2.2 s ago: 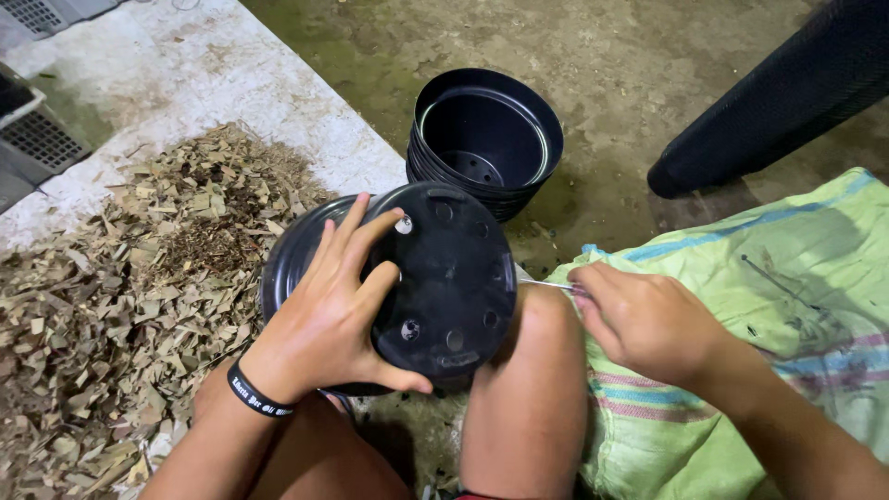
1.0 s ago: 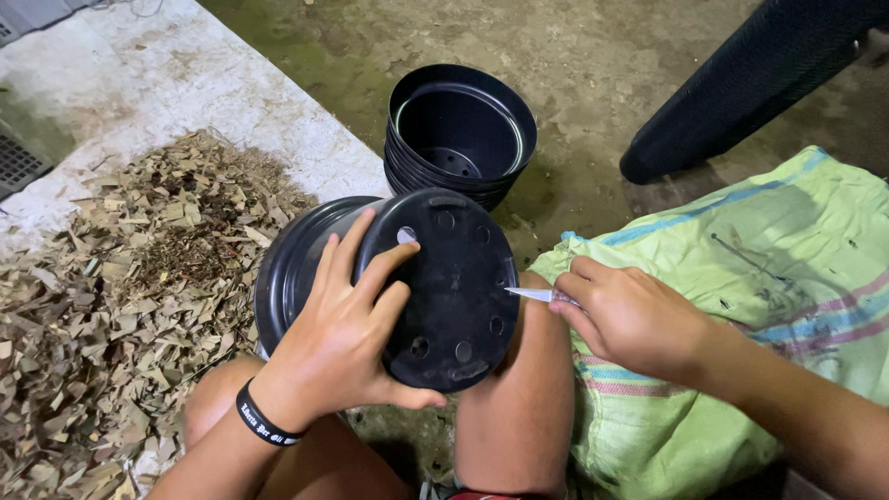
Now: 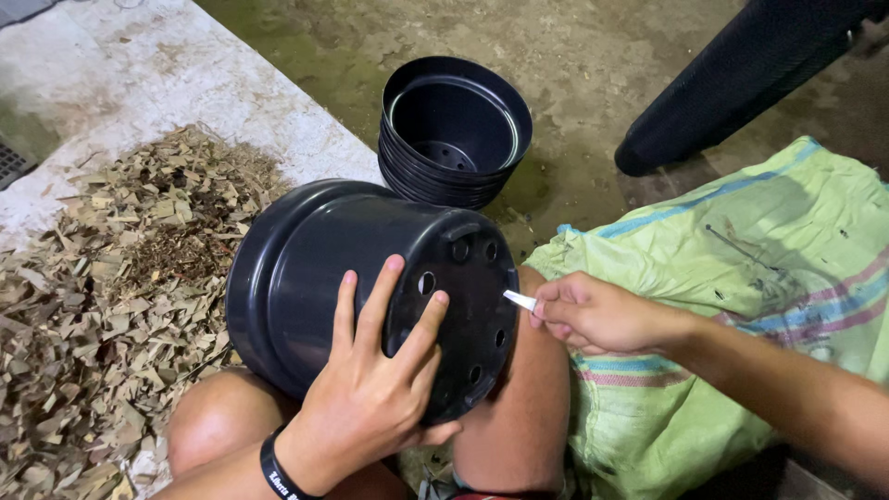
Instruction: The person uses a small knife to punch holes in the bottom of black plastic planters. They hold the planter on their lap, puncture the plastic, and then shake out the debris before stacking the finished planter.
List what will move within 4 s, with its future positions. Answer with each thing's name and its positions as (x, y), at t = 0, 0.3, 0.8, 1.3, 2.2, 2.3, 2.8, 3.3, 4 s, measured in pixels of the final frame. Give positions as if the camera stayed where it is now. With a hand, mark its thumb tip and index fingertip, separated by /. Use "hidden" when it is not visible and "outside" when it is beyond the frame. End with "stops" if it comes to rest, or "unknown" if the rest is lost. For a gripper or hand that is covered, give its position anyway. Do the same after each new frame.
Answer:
black plastic planter: (372, 294) (373, 289) (375, 299) (378, 300) (389, 301) (389, 301) (398, 289) (406, 292) (403, 296)
small knife: (536, 306) (533, 290) (532, 294) (535, 286) (537, 280) (537, 286) (563, 331) (557, 330) (541, 302)
left hand: (447, 431)/(418, 352) (452, 422)/(423, 345) (451, 430)/(424, 339) (452, 422)/(418, 330) (462, 421)/(425, 321) (468, 425)/(427, 326) (462, 428)/(461, 388) (476, 430)/(462, 391) (462, 430)/(450, 334)
right hand: (541, 314)/(540, 330) (535, 300)/(540, 306) (527, 298)/(535, 310) (545, 296)/(554, 288) (549, 295)/(565, 283) (545, 293)/(554, 298) (573, 328)/(565, 355) (563, 341)/(552, 332) (581, 323)/(563, 298)

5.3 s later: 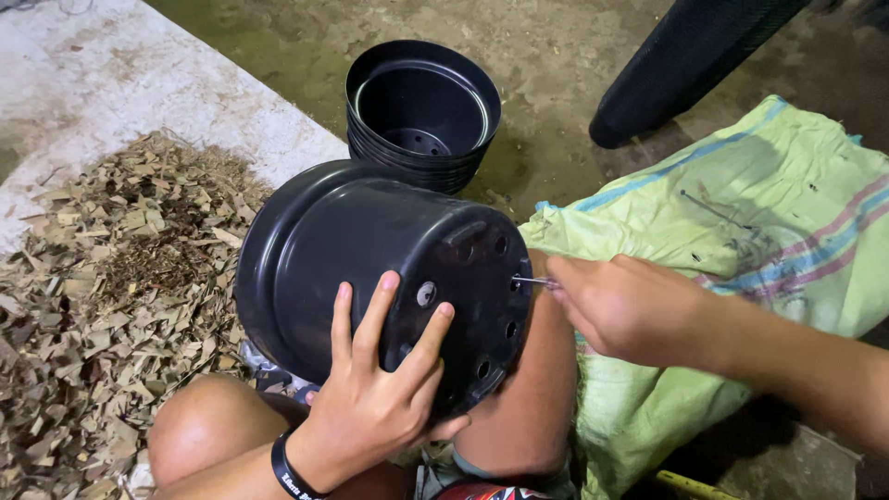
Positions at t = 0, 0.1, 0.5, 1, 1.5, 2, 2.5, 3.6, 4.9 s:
black plastic planter: (383, 282) (383, 282) (372, 272) (373, 278) (380, 287) (375, 284) (372, 290) (348, 84) (408, 89)
small knife: (545, 282) (531, 279) (535, 288) (532, 283) (529, 283) (528, 272) (543, 276) (551, 63) (555, 165)
left hand: (467, 415)/(424, 359) (467, 415)/(427, 362) (457, 400)/(445, 359) (455, 416)/(432, 361) (455, 413)/(411, 334) (457, 409)/(418, 338) (454, 410)/(409, 328) (294, 199)/(205, 126) (559, 411)/(576, 393)
right hand: (565, 316)/(563, 287) (576, 312)/(557, 271) (548, 300)/(565, 298) (560, 302)/(563, 284) (564, 303)/(562, 282) (519, 265)/(529, 291) (544, 292)/(544, 291) (521, 91)/(523, 89) (564, 175)/(574, 175)

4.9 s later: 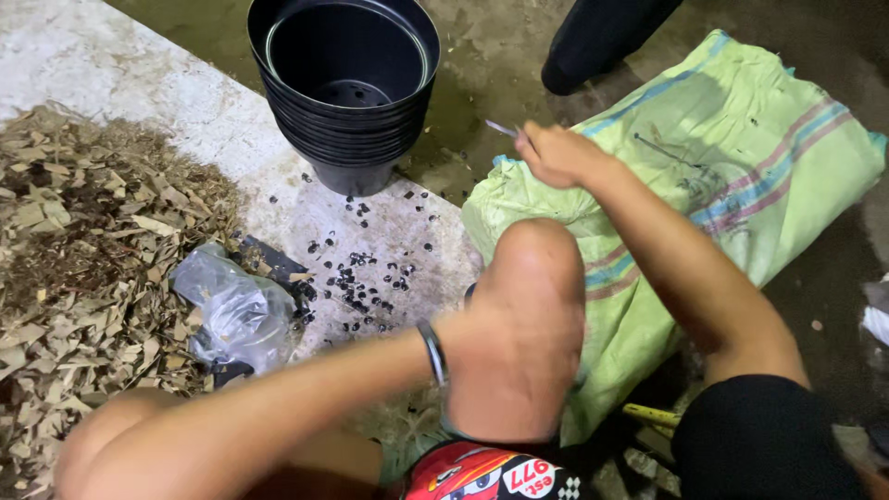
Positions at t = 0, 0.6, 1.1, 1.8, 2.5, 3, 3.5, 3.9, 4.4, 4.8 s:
black plastic planter: (344, 53) (344, 53) (344, 53) (367, 75) (375, 42) outside outside outside outside outside
small knife: (510, 132) (567, 223) (599, 275) hidden hidden hidden hidden hidden hidden hidden
short stack of black planters: (346, 100) (346, 100) (346, 100) (351, 84) (374, 26) outside outside outside outside outside
tall stack of black planters: (604, 36) (604, 36) (604, 36) (604, 36) (604, 36) (604, 36) (604, 36) (604, 36) (604, 36) outside
left hand: (532, 384)/(547, 364) (234, 260)/(212, 233) (280, 176)/(243, 153) (274, 76)/(257, 101) (294, 49)/(306, 59) outside (376, 2)/outside (365, 56)/(338, 3) (343, 158)/(340, 120) (491, 29)/outside
right hand: (521, 143)/(531, 142) (594, 251)/(596, 239) (509, 85)/(535, 77) (446, 45)/(446, 84) (451, 51)/(423, 72) outside outside outside/(452, 16) outside outside

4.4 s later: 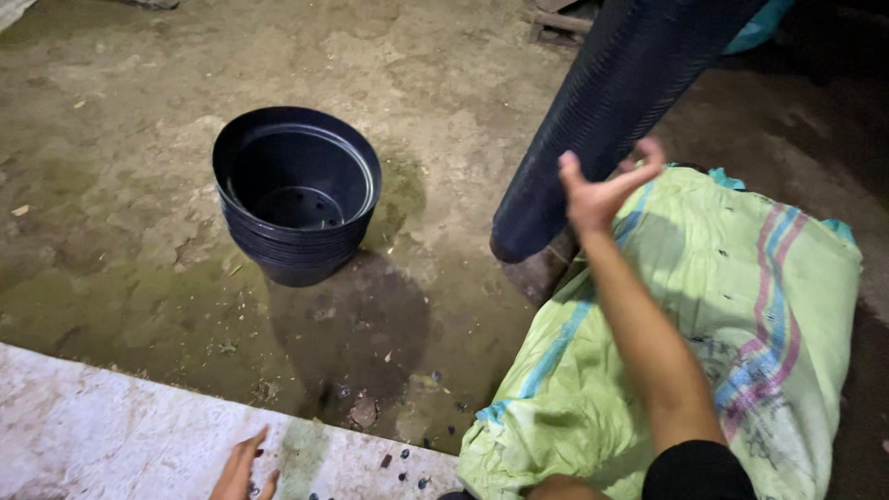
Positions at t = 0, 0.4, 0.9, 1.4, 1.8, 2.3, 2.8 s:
tall stack of black planters: (611, 104) (626, 94) (632, 81) (624, 71) (628, 84) (602, 105) (590, 123)
left hand: (284, 463)/(270, 410) (446, 304)/(457, 252) (616, 149)/(551, 39) (612, 144)/(545, 48) (596, 182)/(524, 79) (556, 207)/(506, 118) (543, 216)/(494, 127)
right hand: (569, 159)/(643, 141) (577, 143)/(691, 107) (566, 158)/(655, 117) (563, 168)/(648, 115) (557, 204)/(655, 153) (555, 226)/(580, 155) (556, 235)/(591, 159)

